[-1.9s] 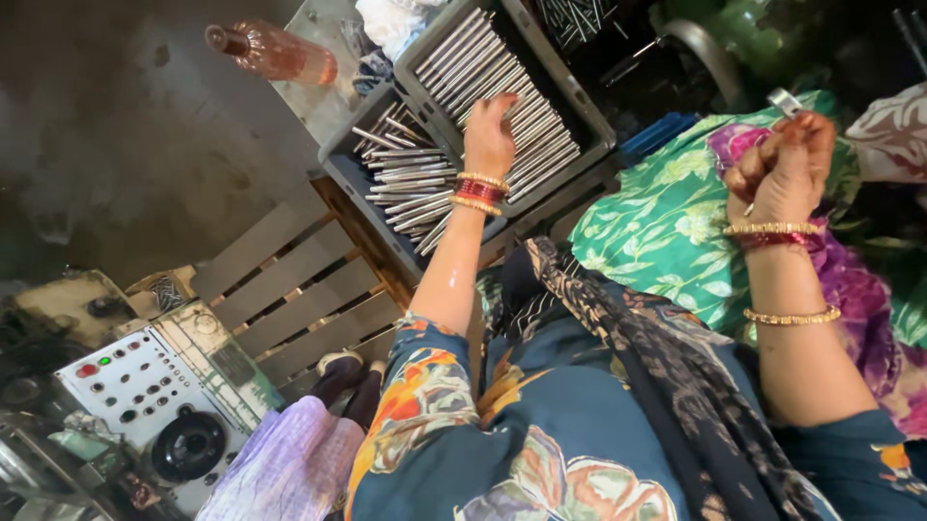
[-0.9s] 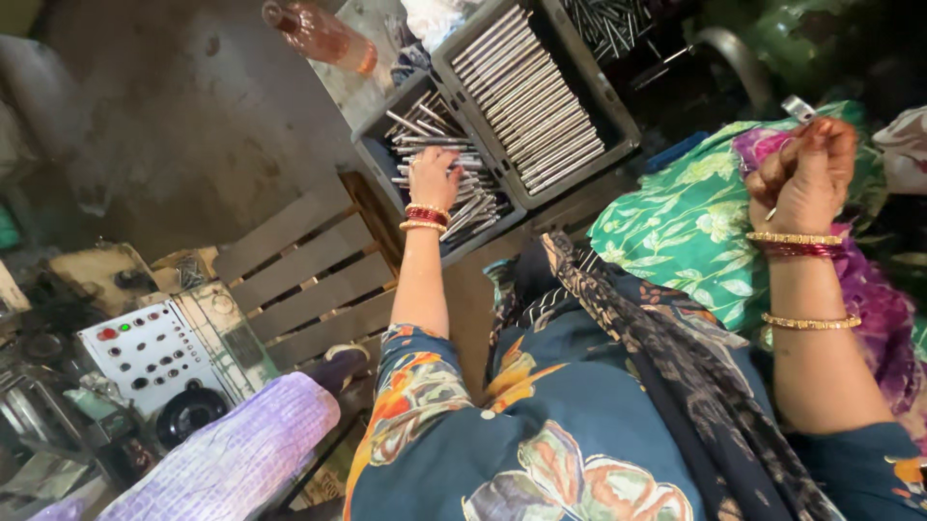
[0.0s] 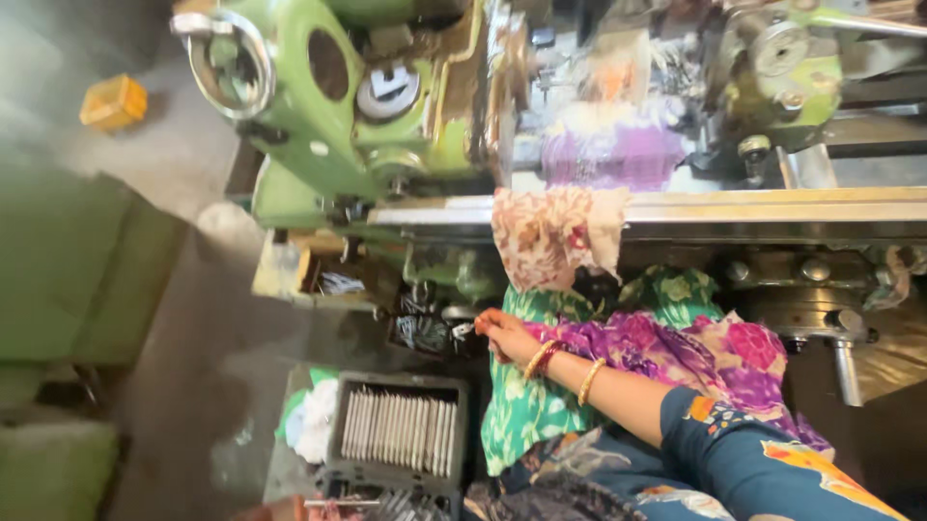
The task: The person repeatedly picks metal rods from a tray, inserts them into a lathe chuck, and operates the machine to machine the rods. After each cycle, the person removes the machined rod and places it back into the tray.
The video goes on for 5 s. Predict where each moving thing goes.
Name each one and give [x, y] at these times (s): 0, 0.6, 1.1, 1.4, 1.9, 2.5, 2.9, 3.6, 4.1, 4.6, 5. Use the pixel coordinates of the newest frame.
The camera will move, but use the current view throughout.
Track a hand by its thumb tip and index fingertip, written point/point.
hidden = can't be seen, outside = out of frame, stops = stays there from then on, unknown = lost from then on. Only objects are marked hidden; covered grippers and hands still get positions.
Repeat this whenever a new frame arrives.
steel rod: [336, 502] [471, 379] [495, 366] [500, 376] [557, 360] [564, 196] [566, 197] [566, 195] [629, 114] [635, 121] [632, 109]
steel rod: hidden hidden hidden hidden hidden hidden hidden [669, 38] [669, 38] [648, 41] [656, 45]
small metal driving clamp: [463, 330] [464, 339] [498, 349] [553, 378] [577, 294] [609, 186] [613, 185] [616, 180] hidden hidden hidden
thin metal tightening key: [500, 345] [485, 354] hidden hidden hidden [647, 312] [644, 315] [642, 317] outside hidden hidden
tailstock lever with black knob: [866, 23] [866, 23] [866, 23] [866, 23] [866, 23] [866, 23] [866, 23] [866, 23] [866, 23] [875, 35] [868, 54]
left hand: [338, 444]/[345, 438] [468, 351]/[460, 330] [513, 360]/[494, 342] [574, 369]/[555, 371] [637, 379]/[615, 384] [618, 183]/[600, 186] [621, 185]/[602, 186] [615, 183]/[610, 178] [627, 37]/[631, 52] [611, 69]/[618, 71] [612, 68]/[614, 71]
right hand: [480, 321]/[481, 329] [486, 339]/[486, 355] [517, 336]/[522, 355] [564, 373]/[566, 391] [616, 372]/[609, 399] [639, 312]/[636, 317] [635, 317]/[633, 316] [631, 322]/[629, 324] outside outside [926, 63]/[920, 63]

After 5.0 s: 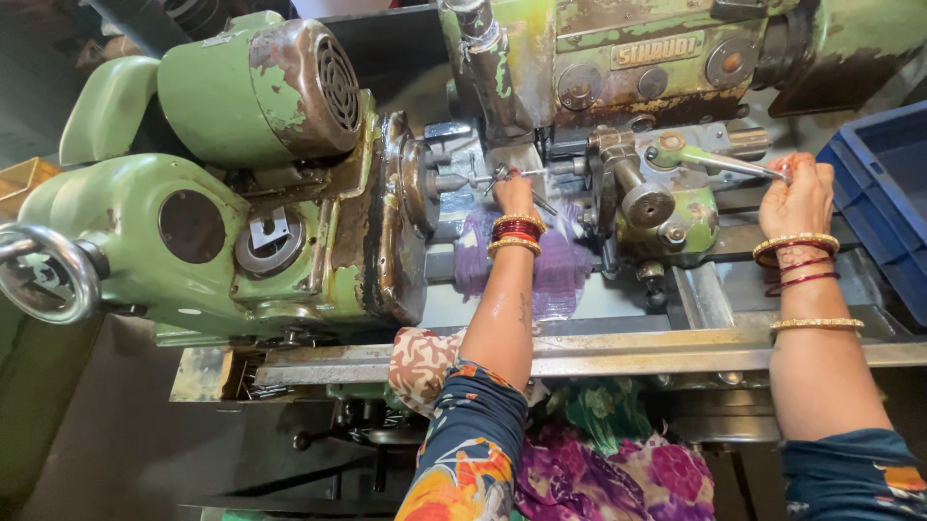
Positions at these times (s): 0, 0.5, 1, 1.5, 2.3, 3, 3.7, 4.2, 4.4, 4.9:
steel rod: [537, 200] [535, 192] [535, 192] [533, 194] [533, 191] [511, 177] [516, 182] [519, 169] stops
steel rod: [527, 174] [523, 171] [518, 170] [516, 170] [512, 171] [507, 201] [508, 202] [517, 191] stops
tailstock lever with black knob: [736, 165] [738, 163] [739, 162] [738, 161] [739, 161] [717, 173] [731, 165] [731, 171] [734, 176] [747, 166]
left hand: [513, 162]/[516, 164] [510, 159]/[512, 160] [510, 160]/[513, 164] [511, 163]/[515, 167] [510, 164]/[515, 165] [487, 164]/[489, 167] [483, 173]/[491, 170] [483, 163]/[494, 161] stops
right hand: [788, 174]/[783, 174] [792, 178]/[784, 174] [796, 179]/[785, 177] [794, 177]/[782, 178] [793, 177]/[785, 175] [766, 197]/[770, 195] [783, 167]/[771, 161] [775, 199]/[779, 192] [780, 199]/[781, 198] [813, 200]/[828, 166]

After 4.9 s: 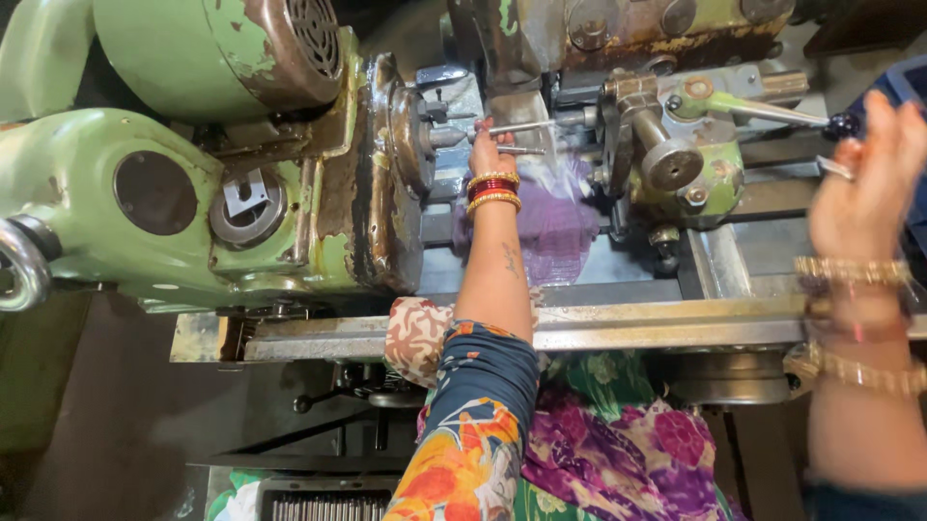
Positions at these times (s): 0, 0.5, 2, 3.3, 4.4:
steel rod: [519, 149] [524, 145] [335, 510] [327, 487] hidden
small metal driving clamp: hidden hidden [344, 496] [371, 406] [365, 421]
thin metal tightening key: [836, 168] [864, 441] hidden [395, 428] [386, 439]
left hand: [478, 117]/[487, 114] [535, 151]/[535, 151] [343, 497]/[322, 483] [335, 495]/[320, 481] outside
right hand: [847, 151]/[868, 111] [888, 431]/[900, 398] [347, 462]/[348, 466] [387, 411]/[395, 412] [378, 423]/[388, 421]

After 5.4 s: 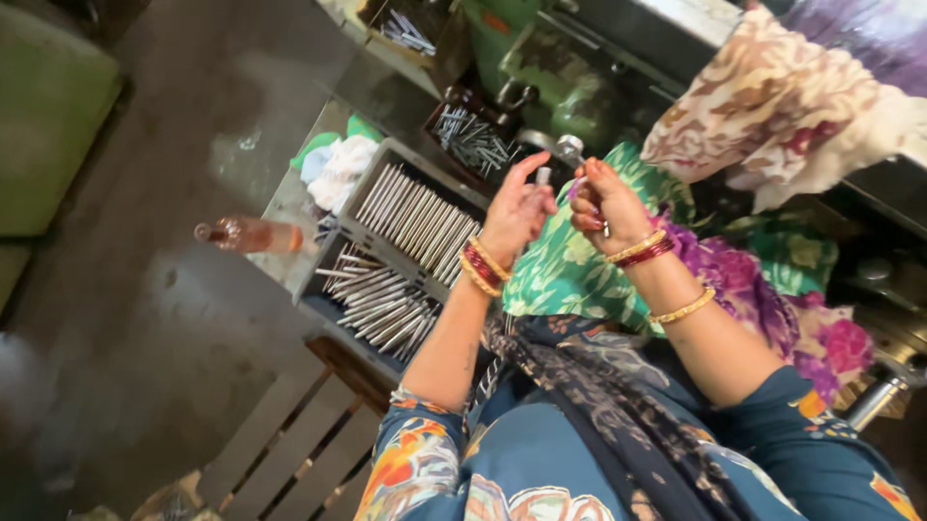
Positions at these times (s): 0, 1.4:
steel rod: [542, 179] [781, 225]
left hand: [536, 191]/[537, 158] [844, 312]/[821, 301]
right hand: [592, 162]/[585, 176] [762, 269]/[740, 306]

